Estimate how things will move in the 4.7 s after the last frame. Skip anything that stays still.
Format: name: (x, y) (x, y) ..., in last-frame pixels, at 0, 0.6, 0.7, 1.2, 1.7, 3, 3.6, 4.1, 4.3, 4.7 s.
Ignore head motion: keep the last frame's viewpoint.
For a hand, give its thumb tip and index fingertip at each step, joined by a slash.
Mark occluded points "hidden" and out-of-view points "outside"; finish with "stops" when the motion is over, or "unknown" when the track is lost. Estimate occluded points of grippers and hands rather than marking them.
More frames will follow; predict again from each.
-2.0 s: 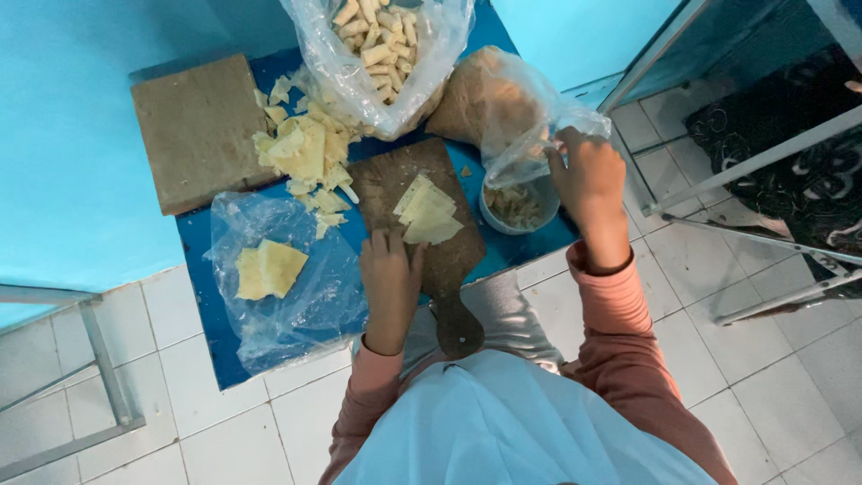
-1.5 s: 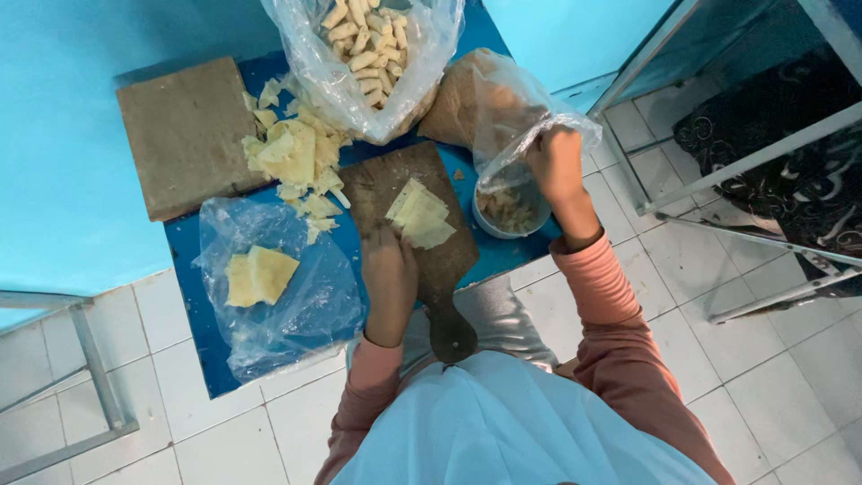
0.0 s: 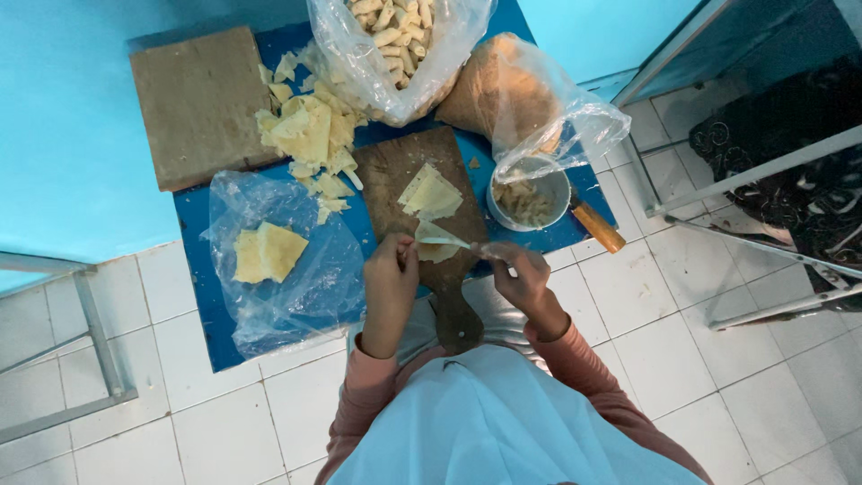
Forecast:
small pale plastic spoon: (446, 237) (581, 157) (583, 145) (554, 145) stops
left hand: (415, 245)/(410, 242) (406, 244)/(411, 237) (407, 245)/(412, 237) (416, 249)/(416, 240) (431, 252)/(429, 245) (432, 258)/(434, 246) (426, 248)/(428, 241) (426, 250)/(427, 240) (429, 254)/(428, 244) (421, 244)/(425, 232)
right hand: (492, 249)/(491, 249) (616, 167)/(636, 154) (614, 154)/(634, 135) (488, 223)/(496, 206) (461, 245)/(464, 214) (449, 262)/(444, 228) (450, 247)/(442, 225) (442, 256)/(437, 228) (442, 250)/(434, 217) (442, 246)/(432, 222)

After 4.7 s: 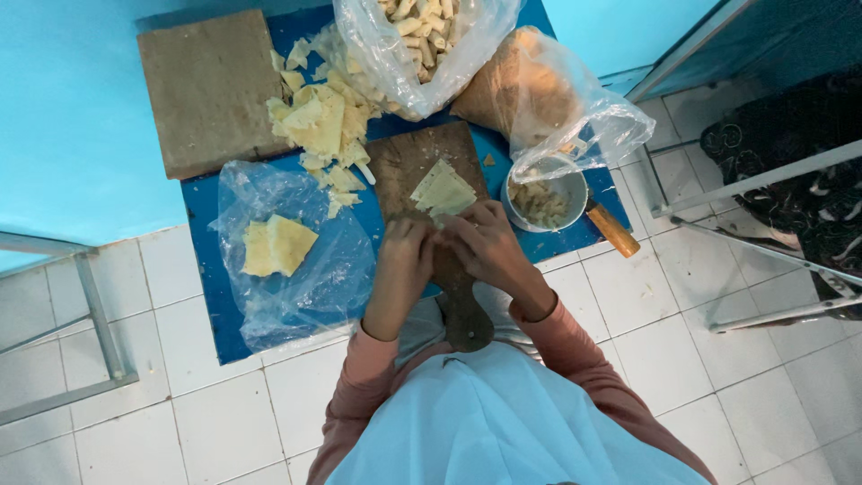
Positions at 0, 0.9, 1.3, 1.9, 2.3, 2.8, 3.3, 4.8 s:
small pale plastic spoon: (571, 144) (571, 144) (571, 144) (564, 138) (560, 134) (556, 130) (548, 122) (491, 235)
pale yellow pastry wrapper: (443, 189) (443, 189) (443, 189) (442, 186) (441, 186) (443, 185) (443, 184) (445, 246)
left hand: (429, 240)/(433, 227) (421, 226)/(416, 209) (449, 237)/(428, 206) (431, 210)/(416, 189) (427, 203)/(414, 195) (430, 198)/(417, 189) (434, 195)/(419, 185) (430, 244)/(428, 225)
right hand: (450, 242)/(441, 218) (444, 218)/(442, 194) (458, 236)/(454, 190) (526, 119)/(548, 60) (568, 152)/(579, 134) (550, 133)/(575, 114) (554, 131)/(572, 112) (535, 229)/(555, 219)

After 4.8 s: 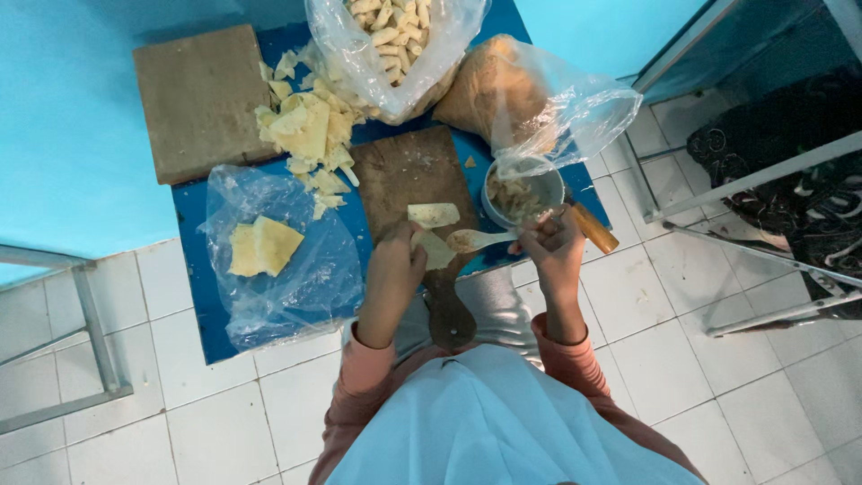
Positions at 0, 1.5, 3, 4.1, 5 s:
small pale plastic spoon: (480, 238) (534, 209) hidden hidden hidden
left hand: (419, 248)/(417, 229) (408, 259)/(401, 244) (412, 271)/(411, 265) (421, 274)/(426, 250) (428, 262)/(422, 240)
right hand: (523, 231)/(541, 221) (566, 223)/(592, 225) (450, 253)/(461, 219) stops

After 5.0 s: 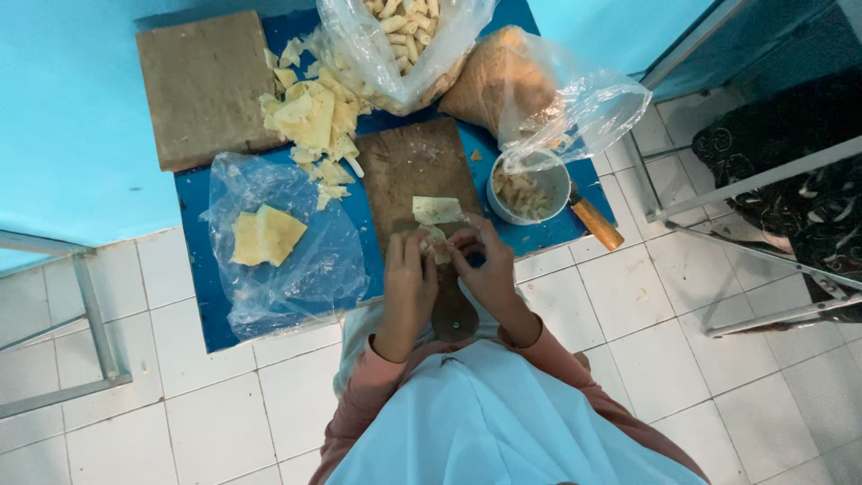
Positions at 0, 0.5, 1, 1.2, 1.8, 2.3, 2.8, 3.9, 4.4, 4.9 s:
left hand: (430, 255)/(424, 234) (429, 259)/(410, 236) (425, 252)/(419, 229) (436, 258)/(419, 231) (409, 262)/(402, 236) (424, 257)/(430, 236) (426, 254)/(424, 232) (436, 263)/(437, 251) stops
right hand: (450, 246)/(462, 216) (451, 246)/(462, 216) (449, 246)/(459, 218) (449, 247)/(460, 218) (450, 248)/(461, 218) (451, 246)/(461, 222) (440, 259)/(440, 244) (449, 258)/(452, 226) (450, 257)/(457, 220) (450, 258)/(448, 231)

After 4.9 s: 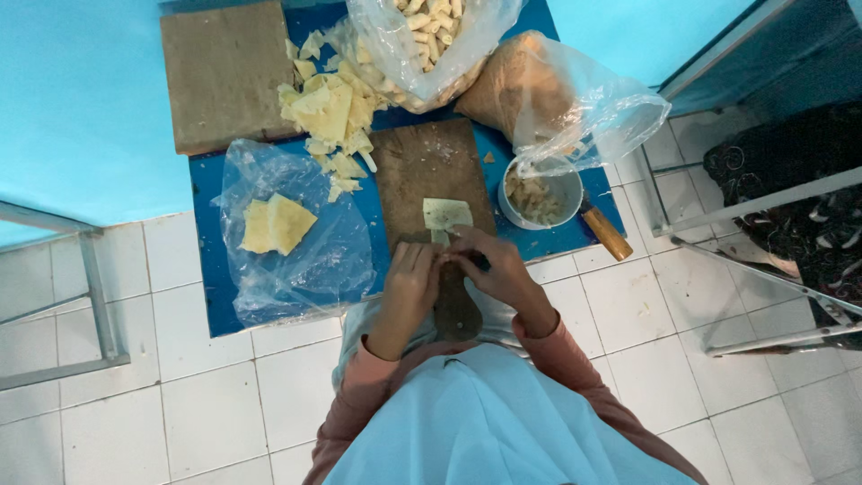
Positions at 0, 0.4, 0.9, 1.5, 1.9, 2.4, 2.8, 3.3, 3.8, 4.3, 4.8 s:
pale yellow pastry wrapper: (440, 240) (439, 240) (438, 238) (438, 239) (442, 240) (442, 240) (440, 239) (438, 237) (441, 238) (437, 224) (438, 222)
pale yellow pastry wrapper: (447, 214) (447, 214) (447, 214) (447, 214) (443, 214) (443, 201) (455, 213) (451, 211) (446, 211) (454, 196) (454, 196)
left hand: (436, 262)/(440, 252) (435, 256)/(437, 249) (433, 257)/(436, 247) (434, 248)/(434, 241) (436, 248)/(436, 238) (435, 252)/(432, 242) (433, 249)/(434, 240) (429, 245)/(428, 234) (432, 245)/(431, 231) (428, 242)/(428, 232) (430, 234)/(419, 206)
right hand: (455, 259)/(455, 232) (452, 261)/(454, 238) (451, 251)/(445, 217) (449, 250)/(447, 231) (458, 233)/(452, 208) (459, 204)/(457, 168) (448, 248)/(444, 233) (450, 238)/(444, 223) (463, 217)/(450, 190) (450, 243)/(439, 222) (451, 225)/(454, 186)

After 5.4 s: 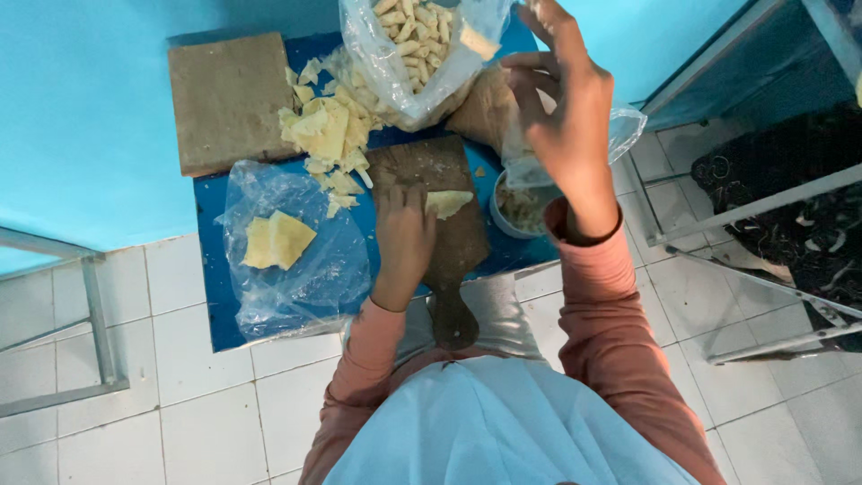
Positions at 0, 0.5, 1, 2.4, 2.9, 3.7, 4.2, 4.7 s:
small pale plastic spoon: hidden hidden hidden hidden hidden hidden (580, 166) (485, 242)
pale yellow pastry wrapper: (478, 42) (494, 242) hidden hidden hidden hidden hidden hidden
pale yellow pastry wrapper: (447, 202) (445, 203) (436, 218) (430, 251) (430, 251) (430, 251) (428, 246) (430, 256)
left hand: (434, 212)/(424, 191) (431, 204)/(420, 201) (423, 224)/(420, 204) (417, 262)/(395, 250) (415, 263)/(407, 260) (417, 264)/(404, 259) (415, 256)/(405, 242) (413, 267)/(403, 246)
right hand: (521, 80)/(542, 3) (541, 192)/(547, 168) (493, 257)/(479, 233) (562, 151)/(581, 128) (555, 158)/(569, 145) (569, 145)/(585, 130) (623, 174)/(639, 170) (527, 236)/(539, 228)

